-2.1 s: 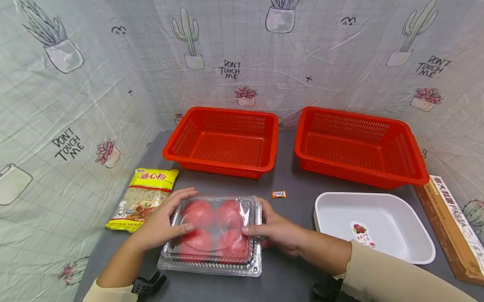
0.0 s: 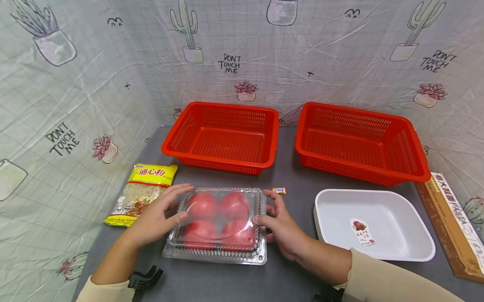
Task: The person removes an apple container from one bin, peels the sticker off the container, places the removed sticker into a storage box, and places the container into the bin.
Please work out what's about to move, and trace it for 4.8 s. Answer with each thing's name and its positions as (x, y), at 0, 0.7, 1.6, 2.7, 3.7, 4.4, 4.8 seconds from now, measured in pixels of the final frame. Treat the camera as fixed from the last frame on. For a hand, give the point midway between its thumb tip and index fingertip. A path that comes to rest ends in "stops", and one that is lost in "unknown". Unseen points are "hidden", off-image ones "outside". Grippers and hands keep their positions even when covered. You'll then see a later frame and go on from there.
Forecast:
clear plastic container of red apples: (218, 223) (226, 205) (233, 181) (228, 135) (219, 121) (212, 125) (210, 128)
left hand: (189, 202) (176, 182) (168, 156) (170, 147) stops
right hand: (257, 205) (269, 190) (281, 167) (272, 120) (251, 106) (241, 111) (239, 112)

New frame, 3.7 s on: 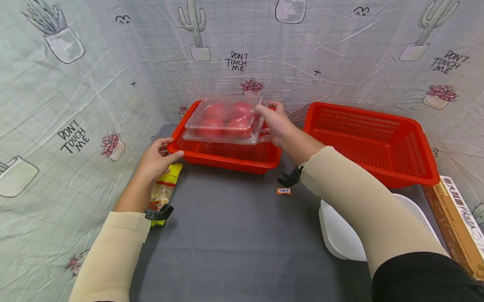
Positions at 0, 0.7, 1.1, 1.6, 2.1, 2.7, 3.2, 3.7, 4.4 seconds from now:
clear plastic container of red apples: (225, 120) (219, 124) (216, 127) (218, 128) (219, 131) (222, 134) stops
right hand: (258, 106) (248, 110) (245, 111) (242, 117) (244, 122) (246, 125) (246, 124) (255, 123) (277, 128)

